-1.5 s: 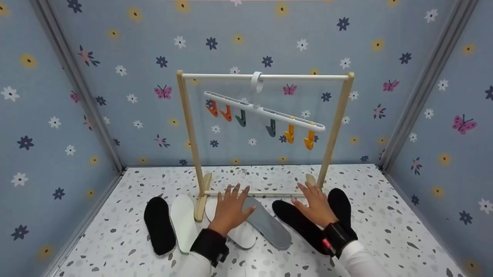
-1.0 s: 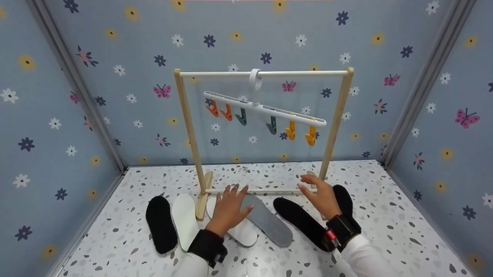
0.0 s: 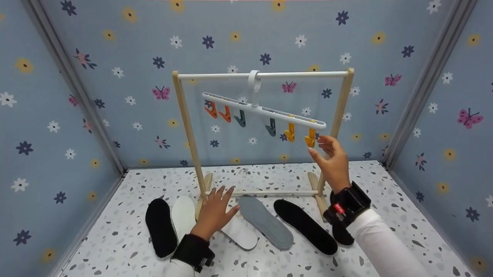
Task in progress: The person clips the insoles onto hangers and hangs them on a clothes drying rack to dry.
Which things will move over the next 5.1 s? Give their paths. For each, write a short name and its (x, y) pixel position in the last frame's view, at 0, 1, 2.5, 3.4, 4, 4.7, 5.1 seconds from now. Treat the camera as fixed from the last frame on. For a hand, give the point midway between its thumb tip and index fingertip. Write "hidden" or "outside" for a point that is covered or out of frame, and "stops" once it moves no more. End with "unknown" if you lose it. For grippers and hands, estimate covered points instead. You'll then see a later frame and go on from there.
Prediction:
black insole: (160, 228) (160, 228) (162, 224) (162, 227) (162, 229) (163, 225) (169, 221)
left hand: (231, 194) (188, 207) (152, 222) (148, 228) (150, 230) (149, 224) (155, 221)
right hand: (308, 140) (304, 130) (303, 132) (299, 136) stops

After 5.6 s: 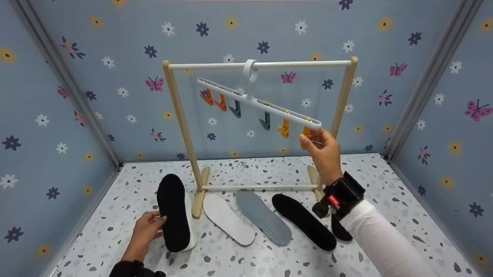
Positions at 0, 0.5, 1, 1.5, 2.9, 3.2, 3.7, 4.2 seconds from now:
black insole: (173, 213) (184, 211) (197, 209) (209, 206) (238, 201) (247, 203) (257, 207) (269, 208)
left hand: (160, 211) (171, 209) (184, 207) (196, 204) (225, 198) (232, 200) (243, 203) (253, 204)

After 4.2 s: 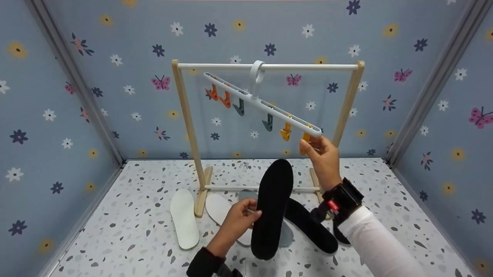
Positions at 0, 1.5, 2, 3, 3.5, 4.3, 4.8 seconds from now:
black insole: (272, 209) (289, 206) (288, 205) (289, 198) (290, 196) (287, 193) (289, 185)
left hand: (257, 204) (272, 202) (271, 200) (274, 195) (275, 194) (270, 195) (263, 197)

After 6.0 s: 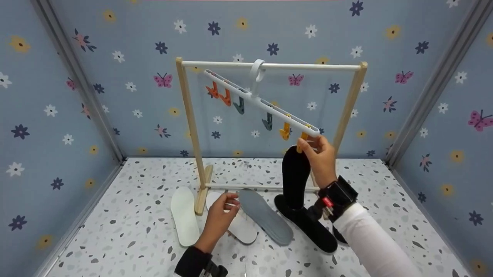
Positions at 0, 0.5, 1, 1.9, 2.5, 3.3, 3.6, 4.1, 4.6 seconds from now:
black insole: (295, 177) (300, 176) (316, 150) stops
left hand: (234, 196) (220, 196) (209, 198) (180, 204) (166, 209) (168, 215) stops
right hand: (295, 134) (301, 134) (306, 139) (286, 137) (286, 134) (286, 130) (285, 129) (283, 126) (283, 120)

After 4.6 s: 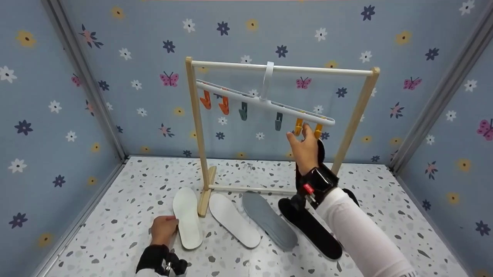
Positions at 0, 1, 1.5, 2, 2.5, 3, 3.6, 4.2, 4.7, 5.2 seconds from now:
cream white insole: (187, 219) (184, 224) (183, 227) (193, 223) (216, 217) (240, 208) (268, 201) (281, 194) (285, 190) (288, 186)
left hand: (171, 217) (166, 221) (163, 226) (172, 219) (196, 213) (219, 205) (247, 196) (258, 190) (262, 187) (265, 183)

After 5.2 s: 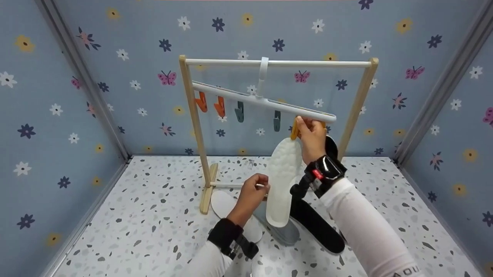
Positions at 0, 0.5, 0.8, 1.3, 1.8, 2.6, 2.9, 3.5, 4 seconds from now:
cream white insole: (283, 182) (285, 180) (285, 177) (285, 177) (283, 175) (280, 166) (280, 164) (283, 159) (287, 155)
left hand: (264, 179) (267, 176) (268, 175) (267, 175) (265, 175) (261, 177) (261, 184) (250, 191) (232, 195)
right hand: (293, 115) (294, 115) (294, 115) (291, 117) (289, 121) (287, 121) (287, 120) (290, 124) (294, 129)

